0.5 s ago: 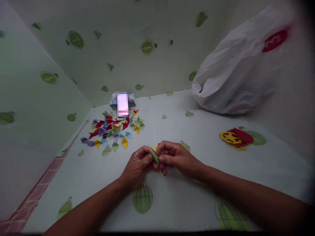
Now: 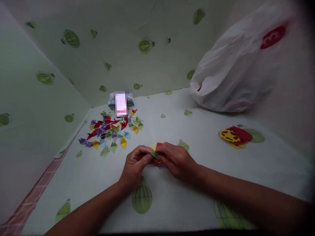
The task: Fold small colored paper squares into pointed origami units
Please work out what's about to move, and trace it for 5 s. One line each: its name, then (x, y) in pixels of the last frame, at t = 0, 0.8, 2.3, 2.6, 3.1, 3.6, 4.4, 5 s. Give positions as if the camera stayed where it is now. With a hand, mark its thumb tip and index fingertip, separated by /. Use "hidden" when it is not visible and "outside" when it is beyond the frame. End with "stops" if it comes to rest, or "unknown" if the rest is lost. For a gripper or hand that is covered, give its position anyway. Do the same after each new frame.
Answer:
left hand: (153, 154)/(153, 155) (153, 156)/(153, 159) (153, 159)/(154, 162) (154, 159)/(154, 162) (153, 154)/(152, 154) (153, 154)/(152, 155) (157, 158)/(156, 158) (153, 156)/(153, 159)
right hand: (160, 156)/(158, 158) (158, 159)/(156, 163) (160, 159)/(158, 165) (160, 159)/(158, 165) (160, 153)/(161, 158) (158, 157)/(156, 158) (161, 154)/(160, 157) (157, 156)/(157, 159)

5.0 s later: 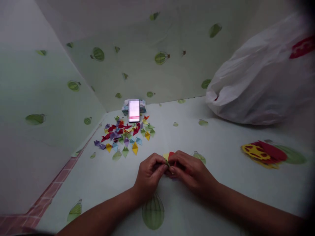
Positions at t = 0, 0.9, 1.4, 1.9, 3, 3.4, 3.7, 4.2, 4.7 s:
green folded origami paper: (167, 165) (168, 166) (170, 167) (170, 167) (170, 158) (170, 159) (172, 161) (171, 165) (170, 166)
left hand: (167, 165)/(167, 168) (166, 165)/(167, 170) (166, 166)/(169, 171) (166, 166)/(169, 170) (163, 165)/(170, 159) (165, 167)/(174, 161) (165, 166)/(170, 166) (166, 164)/(165, 163) (169, 165)/(167, 162)
right hand: (172, 166)/(171, 169) (171, 166)/(175, 176) (173, 168)/(176, 178) (174, 169)/(175, 177) (173, 159)/(176, 165) (170, 161)/(179, 167) (171, 161)/(178, 163) (171, 168)/(177, 171) (170, 170)/(180, 182)

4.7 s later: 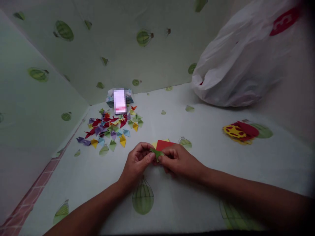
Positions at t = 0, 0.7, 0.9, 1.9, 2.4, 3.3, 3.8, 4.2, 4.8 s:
green folded origami paper: (157, 154) (157, 159) (157, 160) (157, 164) (158, 163) (157, 163) (157, 160) (155, 153) (153, 153)
left hand: (155, 153)/(153, 151) (154, 155)/(154, 152) (154, 155)/(154, 152) (157, 155)/(155, 156) (158, 154)/(155, 156) (153, 153)/(152, 156) (151, 153)/(152, 155) (149, 152)/(147, 154) (154, 156)/(148, 150)
right hand: (157, 158)/(166, 168) (155, 149)/(162, 157) (155, 152)/(161, 157) (153, 156)/(162, 159) (153, 156)/(162, 158) (153, 156)/(159, 156) (153, 159)/(160, 155) (158, 148)/(163, 148) (156, 154)/(160, 153)

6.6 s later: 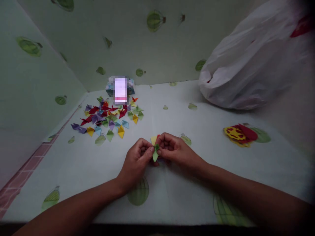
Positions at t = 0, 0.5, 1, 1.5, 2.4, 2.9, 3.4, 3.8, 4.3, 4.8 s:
green folded origami paper: (156, 153) (155, 154) (156, 154) (155, 154) (156, 156) (156, 157) (156, 159) (157, 159) (156, 140) (154, 144)
left hand: (157, 146)/(153, 151) (156, 146)/(153, 152) (156, 146)/(154, 149) (156, 146)/(155, 150) (156, 147)/(156, 152) (156, 148)/(155, 153) (158, 151)/(157, 153) (159, 151)/(156, 153) (156, 147)/(148, 140) (153, 143)/(150, 144)
right hand: (155, 152)/(159, 148) (155, 151)/(160, 148) (154, 148)/(159, 148) (156, 144)/(160, 150) (155, 149)/(160, 152) (156, 150)/(161, 153) (155, 148)/(162, 153) (157, 148)/(161, 153) (160, 140)/(168, 145) (153, 151)/(163, 155)

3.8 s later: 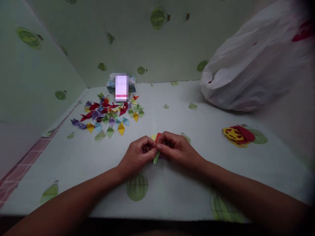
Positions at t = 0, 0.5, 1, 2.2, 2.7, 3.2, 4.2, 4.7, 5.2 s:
green folded origami paper: (157, 156) (156, 137) (154, 142) (157, 148) (157, 147) (157, 146) (156, 140) (156, 144) (157, 146)
left hand: (159, 149)/(156, 150) (156, 144)/(149, 137) (153, 141)/(150, 141) (157, 145)/(154, 146) (158, 144)/(154, 145) (158, 145)/(154, 146) (157, 146)/(153, 145) (152, 145)/(153, 145) (159, 147)/(153, 142)
right hand: (157, 146)/(162, 150) (161, 137)/(169, 142) (153, 148)/(164, 152) (158, 146)/(162, 147) (158, 144)/(161, 146) (158, 144)/(161, 145) (156, 147)/(161, 145) (160, 147)/(160, 150) (157, 140)/(163, 147)

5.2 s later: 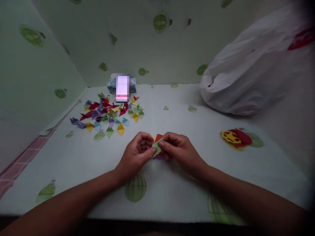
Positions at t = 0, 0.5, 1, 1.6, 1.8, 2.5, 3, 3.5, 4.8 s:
green folded origami paper: (157, 147) (157, 146) (158, 145) (157, 144) (158, 141) (156, 148) (158, 139) (155, 142) (157, 153)
left hand: (159, 148)/(153, 143) (158, 148)/(153, 152) (158, 148)/(152, 151) (157, 146)/(154, 149) (155, 142)/(153, 148) (158, 145)/(152, 152) (153, 138)/(148, 147) (160, 147)/(157, 145) (157, 144)/(153, 150)
right hand: (158, 141)/(163, 148) (160, 137)/(163, 145) (160, 138)/(162, 145) (159, 139)/(163, 147) (161, 137)/(165, 145) (158, 143)/(163, 153) (163, 134)/(168, 144) (161, 136)/(164, 145) (156, 145)/(163, 153)

